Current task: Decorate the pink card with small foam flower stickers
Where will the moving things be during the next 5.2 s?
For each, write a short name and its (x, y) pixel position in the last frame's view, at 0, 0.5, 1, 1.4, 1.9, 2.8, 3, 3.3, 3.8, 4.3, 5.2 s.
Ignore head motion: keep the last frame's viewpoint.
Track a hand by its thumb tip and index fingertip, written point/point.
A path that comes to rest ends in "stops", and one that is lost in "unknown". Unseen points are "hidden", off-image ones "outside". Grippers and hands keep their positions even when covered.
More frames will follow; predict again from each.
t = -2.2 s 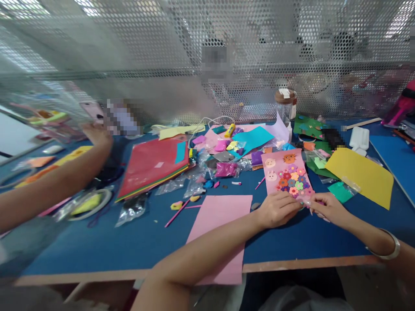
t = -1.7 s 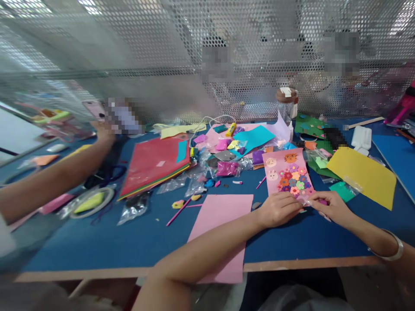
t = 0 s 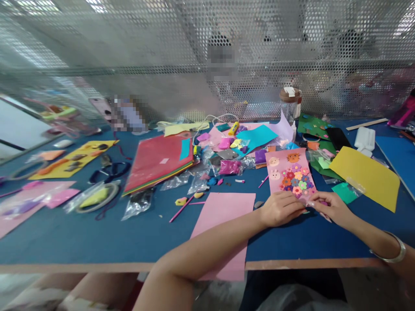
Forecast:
small magenta clay lump: (324, 203) (324, 204) (324, 204) (324, 205) (323, 205) (323, 205) (323, 204) (322, 205) (317, 209) (321, 197) hidden
left hand: (305, 212)/(304, 207) (305, 212)/(303, 208) (305, 214)/(302, 209) (305, 213)/(303, 210) (305, 213)/(302, 210) (307, 214)/(301, 209) (306, 212)/(300, 207) (308, 216)/(300, 209) (307, 216)/(300, 210) (308, 206)/(301, 201) (305, 187)/(300, 184)
right hand: (309, 203)/(309, 207) (310, 201)/(309, 207) (307, 206)/(310, 208) (308, 206)/(308, 209) (308, 204)/(306, 208) (307, 204)/(309, 209) (307, 204)/(310, 210) (305, 208)/(308, 211) (302, 205)/(311, 217) (311, 195)/(308, 196) (312, 166)/(309, 169)

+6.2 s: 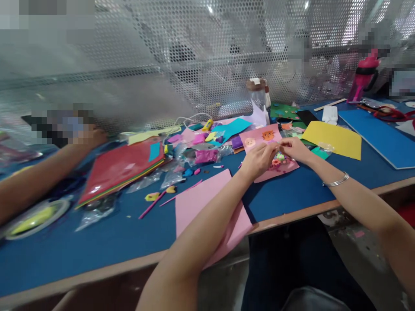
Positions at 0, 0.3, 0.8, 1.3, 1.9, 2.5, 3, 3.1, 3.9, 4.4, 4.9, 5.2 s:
left hand: (277, 152)/(278, 146) (277, 151)/(276, 146) (276, 152)/(269, 155) (279, 155)/(272, 158) (275, 152)/(272, 156) (275, 152)/(270, 157) (274, 152)/(271, 152) (274, 152)/(271, 153) (276, 153)/(277, 146) (276, 151)/(274, 148) (274, 150)/(274, 149) (275, 151)/(270, 156)
right hand: (279, 149)/(281, 153) (277, 149)/(277, 153) (275, 148)/(282, 155) (274, 150)/(282, 157) (272, 146)/(278, 155) (278, 145)/(283, 150) (281, 142)/(284, 147) (281, 142)/(284, 147) (277, 150)/(277, 155) (273, 150)/(275, 153) (278, 137)/(281, 147) (275, 143)/(283, 151)

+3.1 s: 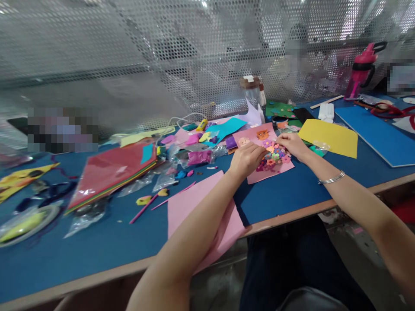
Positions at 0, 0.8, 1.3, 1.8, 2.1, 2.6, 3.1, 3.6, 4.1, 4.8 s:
left hand: (268, 152)/(265, 153) (270, 153)/(270, 145) (270, 151)/(268, 147) (267, 149)/(268, 149) (269, 150)/(264, 155) (273, 156)/(267, 157) (267, 152)/(271, 150) (265, 150)/(269, 147) (267, 150)/(270, 148) (260, 165)/(268, 165)
right hand: (275, 141)/(278, 146) (271, 149)/(271, 155) (267, 149)/(269, 152) (271, 136)/(276, 146) (268, 142)/(277, 151) (272, 144)/(276, 150) (273, 142)/(278, 150) (274, 141)/(282, 149) (274, 142)/(279, 149) (274, 143)/(276, 150)

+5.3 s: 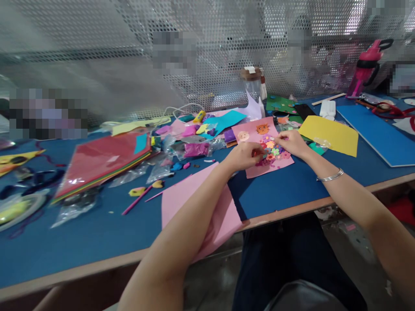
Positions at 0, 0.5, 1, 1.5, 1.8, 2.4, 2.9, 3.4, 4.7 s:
left hand: (259, 156)/(264, 156) (263, 161)/(261, 156) (265, 160)/(260, 158) (265, 159)/(260, 158) (265, 160)/(260, 158) (265, 158)/(260, 159) (266, 159)/(260, 159) stops

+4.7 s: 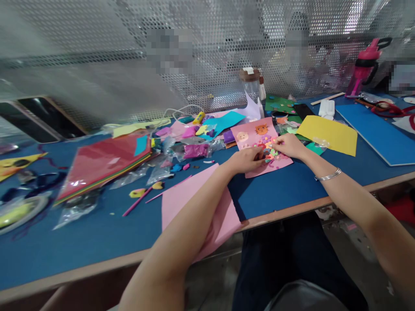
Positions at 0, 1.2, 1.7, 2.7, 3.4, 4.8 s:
left hand: (267, 161)/(258, 161) (271, 151)/(265, 149) (268, 145)/(264, 147) (266, 146)/(266, 146) (263, 142)/(266, 139) (267, 146)/(269, 141)
right hand: (272, 145)/(281, 150) (271, 127)/(274, 142) (262, 139)/(267, 149) (275, 136)/(276, 139) (269, 139)/(271, 142) (265, 133)/(271, 148)

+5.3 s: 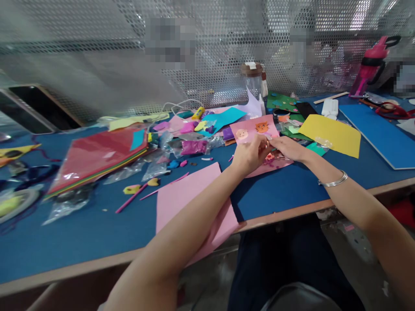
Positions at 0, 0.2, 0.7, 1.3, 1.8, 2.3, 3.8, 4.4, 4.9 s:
pink card decorated with flowers: (261, 146) (261, 146) (261, 145) (259, 146) (258, 144) (261, 137) (262, 141) stops
left hand: (271, 146)/(265, 142) (273, 149)/(263, 148) (279, 170)/(281, 168) (276, 168)/(281, 169) (275, 168)/(281, 164) (274, 165)/(276, 166) (264, 167)/(267, 166) (270, 165)/(265, 169) (271, 148)/(266, 148)
right hand: (265, 139)/(270, 153) (270, 136)/(277, 146) (272, 133)/(285, 149) (278, 137)/(286, 133) (278, 143)/(283, 136) (282, 136)/(287, 129) (281, 134)/(286, 131) (282, 125)/(283, 134) (264, 141)/(269, 154)

